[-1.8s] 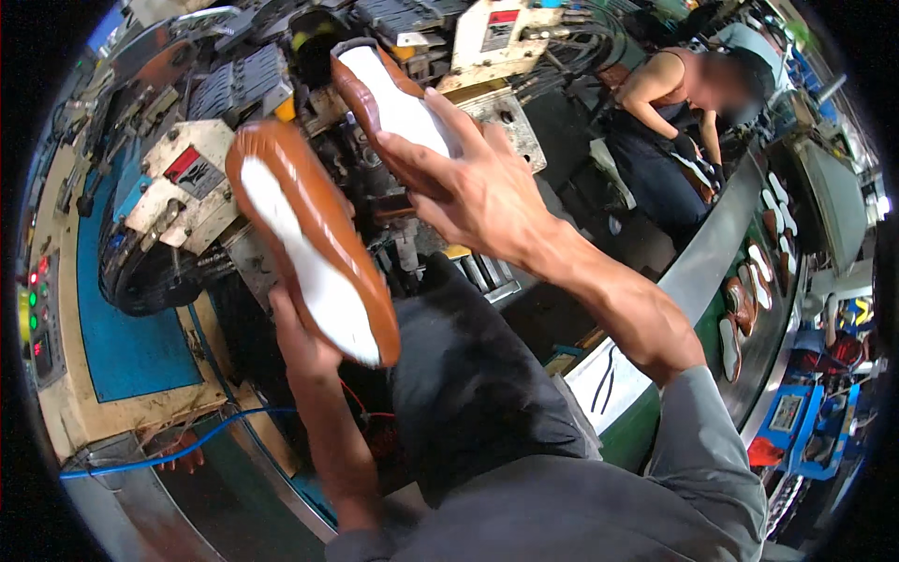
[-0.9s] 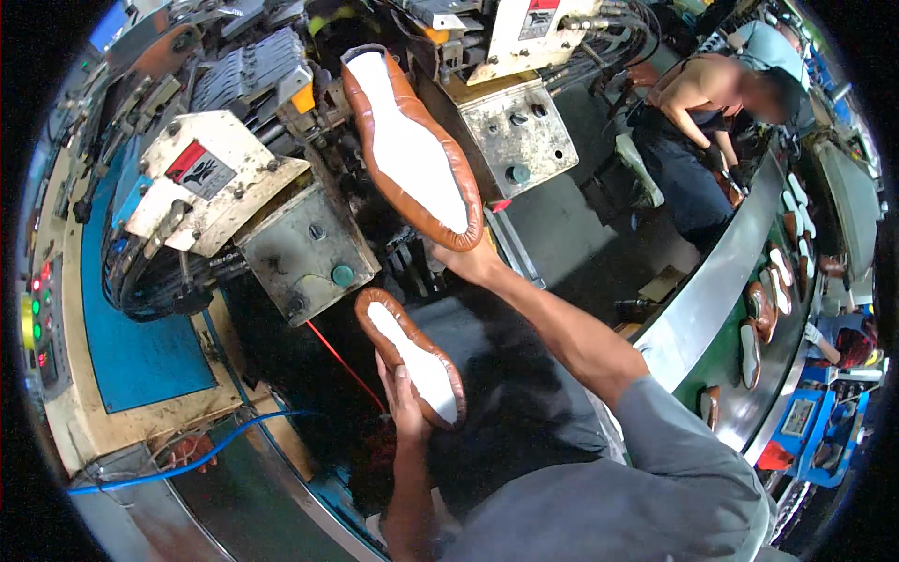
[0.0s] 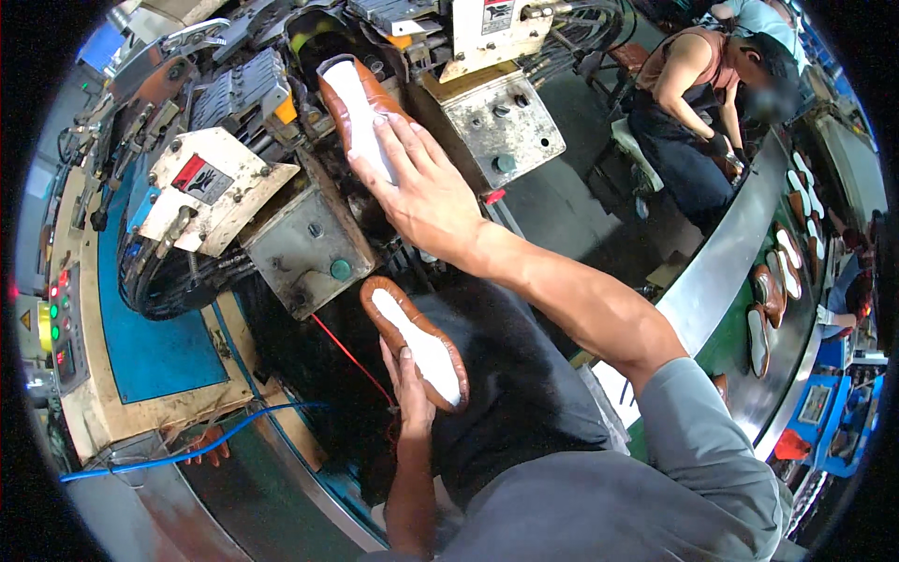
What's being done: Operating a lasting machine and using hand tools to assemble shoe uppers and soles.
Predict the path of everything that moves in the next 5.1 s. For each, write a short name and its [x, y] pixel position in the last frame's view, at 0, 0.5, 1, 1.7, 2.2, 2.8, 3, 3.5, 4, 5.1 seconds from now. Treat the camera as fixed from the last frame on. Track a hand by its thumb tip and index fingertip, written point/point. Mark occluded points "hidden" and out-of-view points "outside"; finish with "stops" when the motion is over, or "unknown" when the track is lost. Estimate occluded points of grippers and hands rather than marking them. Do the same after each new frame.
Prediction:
brown leather shoe with white insole: [416, 343] [414, 323] [420, 288] [288, 469] [267, 468] [236, 502] stops
brown leather shoe with white insole: [371, 129] [322, 68] [333, 69] [352, 71] stops
brown leather shoe with white insole: hidden hidden hidden hidden hidden hidden hidden [660, 461] [654, 400] [508, 332]
left hand: [404, 349]/[384, 333] [419, 351]/[388, 332] [439, 342]/[390, 306] [306, 471]/[275, 475] [310, 484]/[291, 470] [299, 489]/[289, 483] [278, 474]/[275, 473] [364, 370]/[367, 358] [619, 354]/[620, 321] [481, 291]/[479, 280]
right hand: [389, 196]/[354, 155] [316, 96]/[306, 71] [313, 66]/[310, 50] [462, 313]/[453, 298] [493, 298]/[494, 288] [526, 294]/[524, 286] [628, 326]/[628, 318] [636, 499]/[663, 485] [653, 423]/[662, 409] [536, 410]/[523, 374]

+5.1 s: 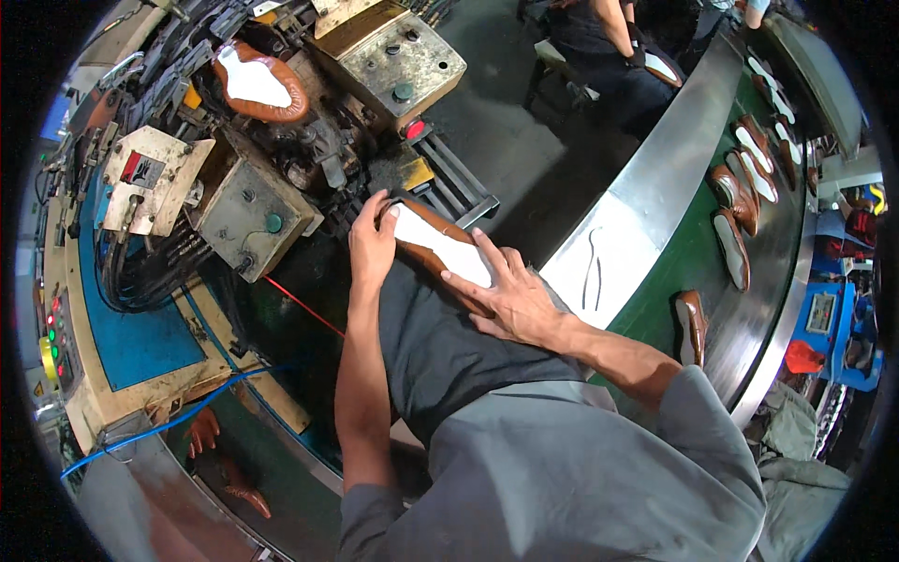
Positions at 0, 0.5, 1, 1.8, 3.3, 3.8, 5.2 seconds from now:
brown leather shoe with white insole: [260, 81] [260, 81] [260, 81] [249, 277] [345, 317] [348, 307] [352, 301]
brown leather shoe with white insole: [442, 249] [439, 246] [459, 219] [300, 71] [303, 99] [303, 99] [251, 90]
left hand: [391, 205]/[391, 197] [381, 211]/[382, 203] [259, 177]/[265, 170] [253, 303]/[298, 252] [332, 325]/[363, 309] [333, 329]/[364, 317] [342, 312]/[365, 301]
right hand: [478, 318]/[443, 275] [473, 309]/[442, 279] [484, 284]/[460, 243] [300, 116]/[277, 80] [339, 166]/[351, 114] [373, 182]/[383, 164] [265, 139]/[240, 99]

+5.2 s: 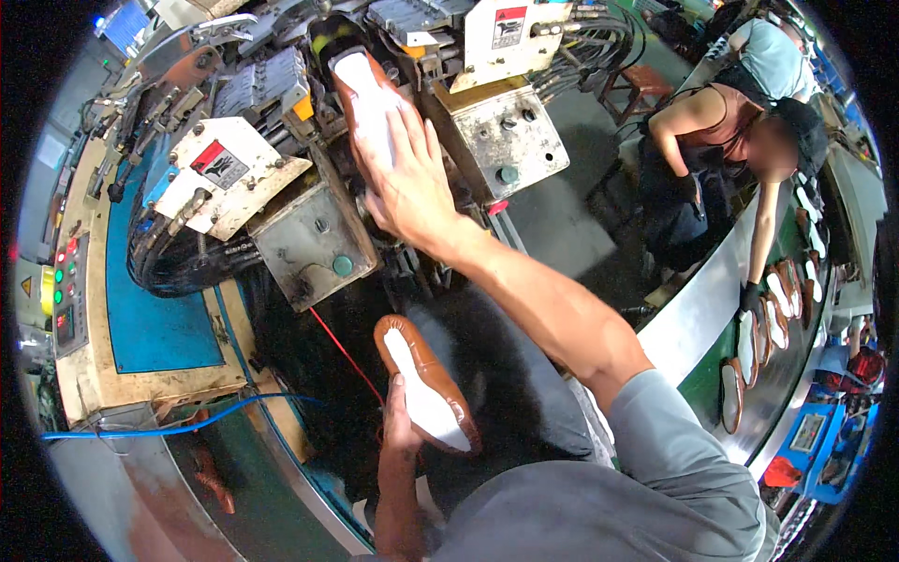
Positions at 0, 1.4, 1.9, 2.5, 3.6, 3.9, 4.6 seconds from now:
brown leather shoe with white insole: [426, 385] [385, 395] [242, 459] [219, 467] stops
brown leather shoe with white insole: [374, 126] hidden hidden hidden [365, 86] stops
brown leather shoe with white insole: hidden hidden hidden hidden [633, 391] [547, 365] [521, 371]
left hand: [394, 376]/[414, 368] [392, 412]/[391, 378] [283, 483]/[256, 463] [254, 451]/[245, 443] [633, 358]/[627, 316] [526, 319]/[518, 294] [493, 317]/[494, 310]
right hand: [374, 189]/[361, 134] [380, 310]/[386, 298] [547, 276]/[545, 277] [638, 325]/[640, 319] [633, 391]/[644, 368] [540, 377]/[552, 331] [529, 434]/[517, 400]

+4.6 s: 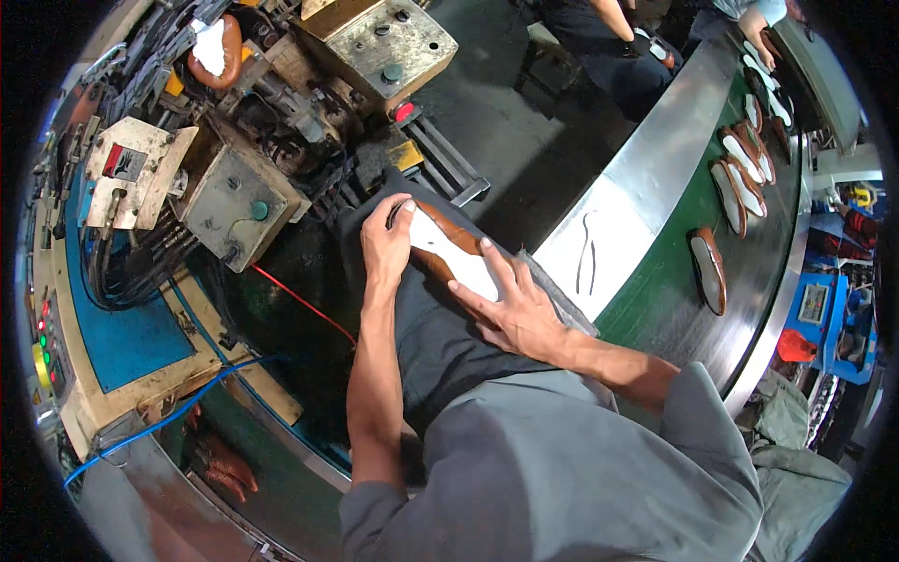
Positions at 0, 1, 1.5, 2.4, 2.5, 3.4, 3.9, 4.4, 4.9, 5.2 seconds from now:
brown leather shoe with white insole: [215, 51] [250, 82] [197, 170] [316, 281] [317, 279] [273, 186] [259, 234] [227, 425] [226, 447] [237, 455]
brown leather shoe with white insole: [452, 253] [461, 164] [228, 43] [234, 77] [232, 76] hidden hidden [208, 43] stops
left hand: [407, 206]/[409, 200] [233, 122]/[242, 114] [217, 218]/[228, 188] [342, 295]/[325, 276] [343, 296]/[326, 277] [347, 274]/[302, 243] [337, 284]/[291, 259] [285, 429]/[252, 436] [272, 454]/[244, 439] [252, 416]/[231, 405]
right hand: [485, 323]/[451, 283] [489, 245]/[459, 196] [272, 104]/[234, 67] [268, 138]/[243, 92] [266, 141]/[240, 96] [195, 72]/[191, 38] [270, 216]/[284, 196] [440, 169]/[442, 171] [529, 173]/[530, 169] [653, 247]/[653, 241]

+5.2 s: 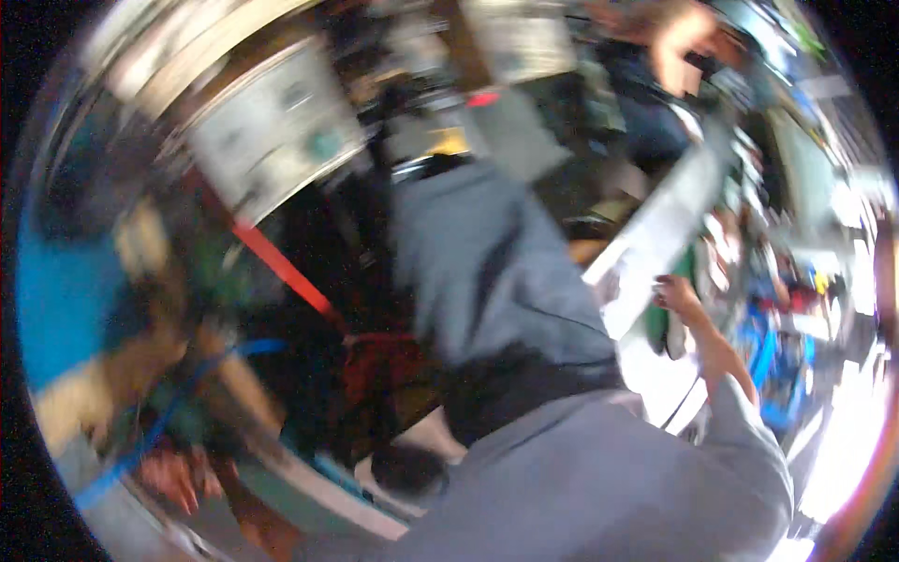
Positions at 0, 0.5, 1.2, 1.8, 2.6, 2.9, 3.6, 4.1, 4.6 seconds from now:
brown leather shoe with white insole: [699, 313] [699, 313] [677, 320] [653, 299] [671, 318] [629, 303] [554, 264] stops
metal lasting pliers: [621, 288] [621, 288] [621, 288] [621, 288] [621, 288] [621, 288] [609, 273] [584, 238] [545, 243]
left hand: [203, 411]/[178, 394] [226, 366]/[205, 360] [613, 286]/[604, 252] [558, 256]/[528, 217] [555, 248]/[541, 218] [529, 229]/[514, 202] [487, 283]/[475, 259] [511, 258]/[458, 238] [507, 263]/[457, 243]
right hand: [656, 288]/[652, 282] [620, 386]/[638, 386] [654, 317]/[651, 306] [599, 272]/[571, 259] [565, 268]/[560, 220] [567, 273]/[552, 256] [591, 290]/[608, 279] [576, 247]/[572, 262] [539, 253]/[539, 241]

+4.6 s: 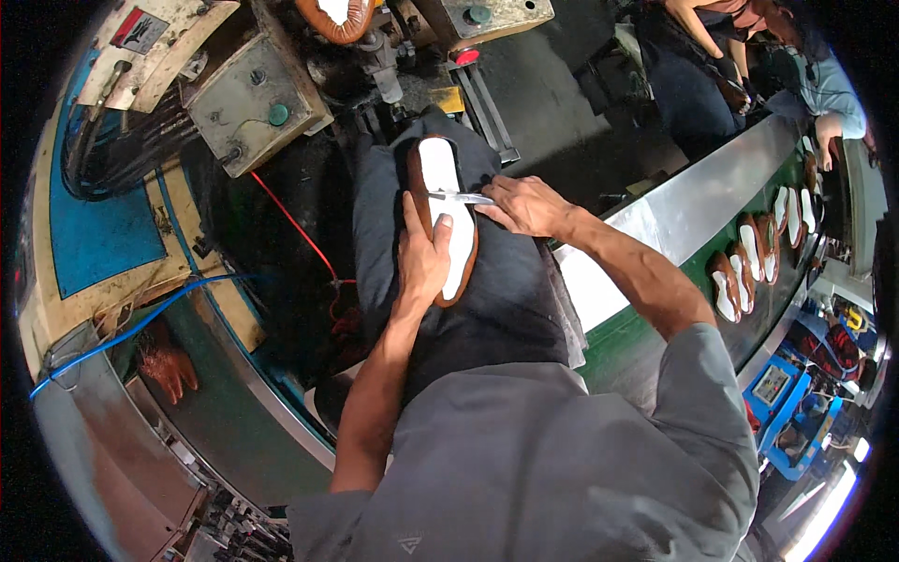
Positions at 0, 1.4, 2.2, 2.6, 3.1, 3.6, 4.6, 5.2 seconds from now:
brown leather shoe with white insole: [442, 219] [445, 224] [400, 258] [463, 224] stops
metal lasting pliers: [471, 198] [466, 226] [512, 195] [527, 244] [480, 268] [487, 254] [494, 235] [496, 223]
left hand: [447, 219]/[403, 195] [454, 253]/[413, 207] [352, 255]/[342, 184] [457, 213]/[447, 190] [462, 285]/[442, 245] [459, 271]/[433, 229] [460, 240]/[442, 216] [446, 206]/[446, 193]
right hand: [481, 211]/[493, 200] [471, 239]/[498, 242] [515, 223]/[532, 234] [539, 264]/[548, 263] [501, 282]/[512, 267] [503, 267]/[526, 257] [491, 242]/[510, 263] [509, 237]/[521, 229]

